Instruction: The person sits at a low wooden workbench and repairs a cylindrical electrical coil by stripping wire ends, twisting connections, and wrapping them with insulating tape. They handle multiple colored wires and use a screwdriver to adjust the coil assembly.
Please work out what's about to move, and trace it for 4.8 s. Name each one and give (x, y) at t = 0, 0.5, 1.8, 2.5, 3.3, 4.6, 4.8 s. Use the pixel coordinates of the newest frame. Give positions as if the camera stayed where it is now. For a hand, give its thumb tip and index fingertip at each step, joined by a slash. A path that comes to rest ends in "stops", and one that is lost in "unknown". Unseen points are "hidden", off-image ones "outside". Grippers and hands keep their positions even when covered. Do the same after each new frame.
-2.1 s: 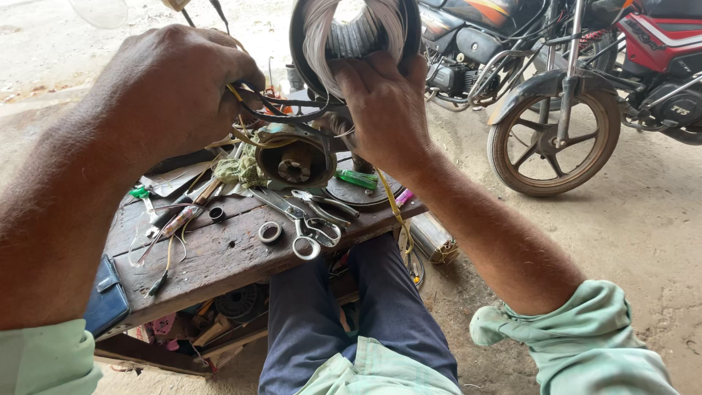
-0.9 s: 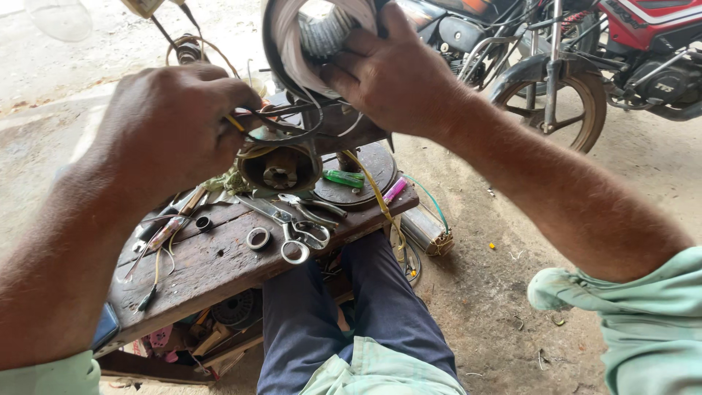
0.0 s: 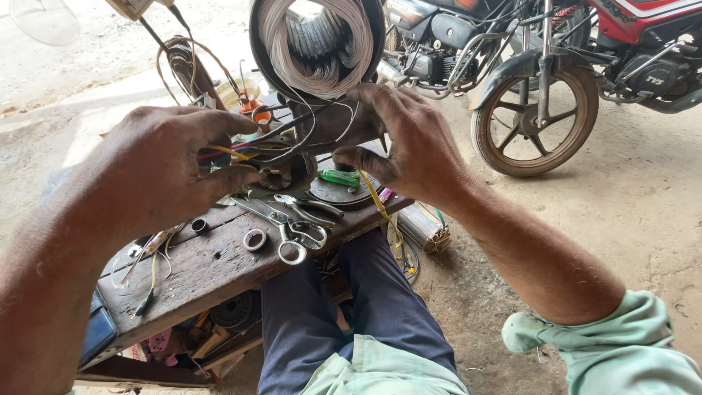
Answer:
cable with yellow, red and blue black-sleeved lead wires: (241, 151) (255, 166) (292, 167) (315, 142) (326, 124) (335, 142) (318, 129)
left hand: (258, 182)/(255, 127) (257, 197)/(264, 154) (258, 182)/(263, 186) (243, 155)/(245, 133) (272, 88)/(264, 75) (290, 135)/(288, 126) (272, 118)/(262, 102)
right hand: (336, 164)/(354, 96) (307, 206)/(285, 142) (320, 167)/(294, 147) (350, 132)/(344, 127) (340, 148)/(371, 131) (354, 169)/(359, 126) (344, 137)/(345, 117)

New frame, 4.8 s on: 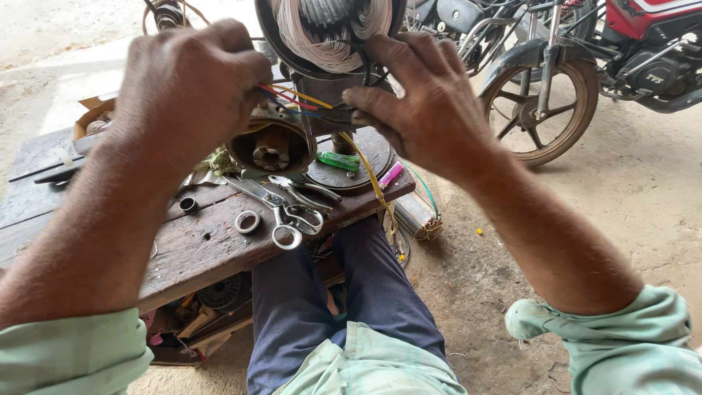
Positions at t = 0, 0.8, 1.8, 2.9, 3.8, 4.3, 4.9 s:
cable with yellow, red and blue black-sleeved lead wires: (320, 108) (266, 53) (268, 75) (258, 80) (262, 86) (314, 186) (349, 202)
left hand: (270, 93)/(260, 75) (210, 11)/outside (244, 72)/outside (237, 70)/(215, 52) (240, 85)/(222, 63) (320, 224)/(300, 195) (354, 249)/(355, 217)
right hand: (347, 118)/(349, 97) (293, 113)/(329, 100) (310, 119)/(337, 46) (325, 129)/(333, 61) (399, 60)/(407, 39) (381, 139)/(393, 102) (329, 176)/(392, 106)

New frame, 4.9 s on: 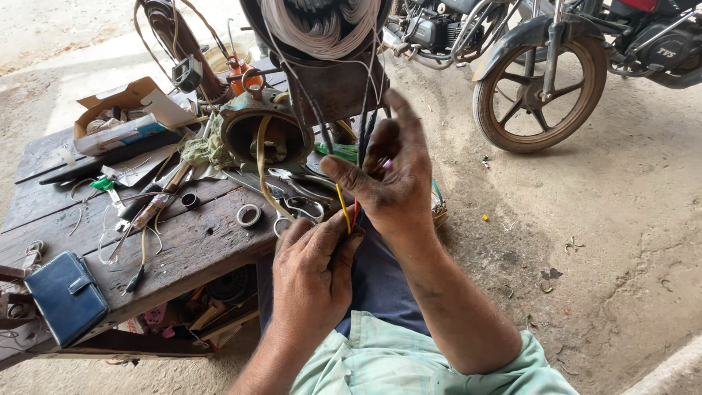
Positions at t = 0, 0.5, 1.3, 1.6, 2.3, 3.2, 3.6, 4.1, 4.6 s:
cable with yellow, red and blue black-sleeved lead wires: (348, 192) (354, 187) (348, 185) (354, 182) (358, 166) (368, 149) (395, 134) (356, 147) (404, 118)
left hand: (354, 239)/(354, 207) (357, 242)/(356, 216) (378, 220)/(366, 220) (369, 219)/(361, 223) (367, 231)/(366, 227) (358, 76)/(346, 55) (327, 67)/(284, 56) (302, 84)/(261, 25) (323, 94)/(350, 72)
right hand: (327, 166)/(389, 92) (371, 133)/(379, 100) (336, 136)/(345, 80) (354, 214)/(367, 134) (353, 167)/(344, 144) (367, 168)/(356, 144) (398, 149)/(388, 121) (365, 161)/(353, 140) (413, 128)/(409, 114)

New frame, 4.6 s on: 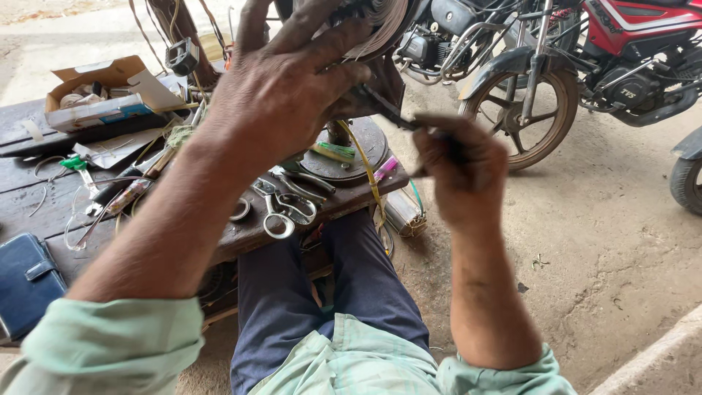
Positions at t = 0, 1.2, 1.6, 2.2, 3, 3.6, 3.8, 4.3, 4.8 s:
cable with yellow, red and blue black-sleeved lead wires: (408, 124) hidden hidden (407, 67) (409, 66) (414, 68) (415, 68) (416, 67) (420, 12)
left hand: (330, 92)/(359, 73) (324, 60)/(361, 16) (322, 54)/(345, 52) (333, 66)/(355, 31) (319, 66)/(344, 44) (307, 73)/(328, 43) (306, 61)/(334, 41) (309, 54)/(339, 40) (283, 33)/(290, 58)

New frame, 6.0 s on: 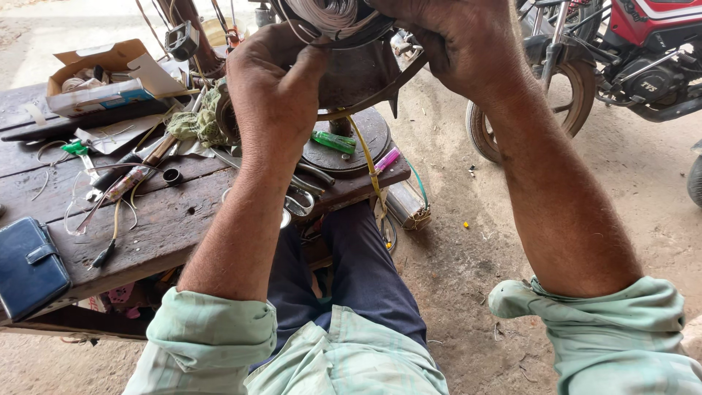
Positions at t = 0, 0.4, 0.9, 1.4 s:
left hand: (318, 47)/(316, 33) (311, 26)/(319, 26) (310, 23)/(309, 27) (296, 25)/(279, 12)

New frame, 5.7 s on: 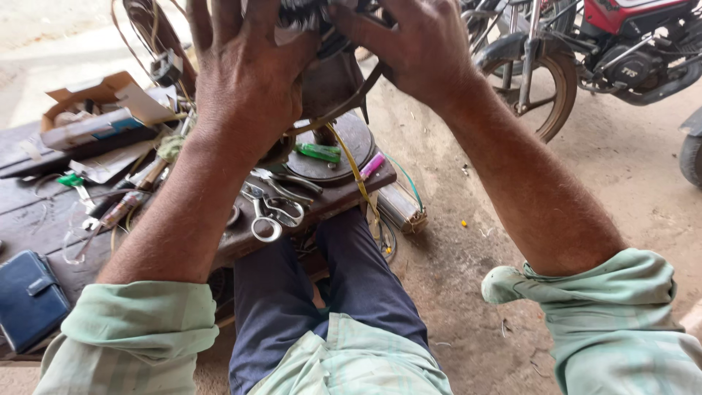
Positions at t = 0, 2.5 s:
left hand: (293, 68)/(311, 43) (327, 74)/(318, 42)
right hand: (352, 28)/(338, 14) (356, 33)/(356, 13)

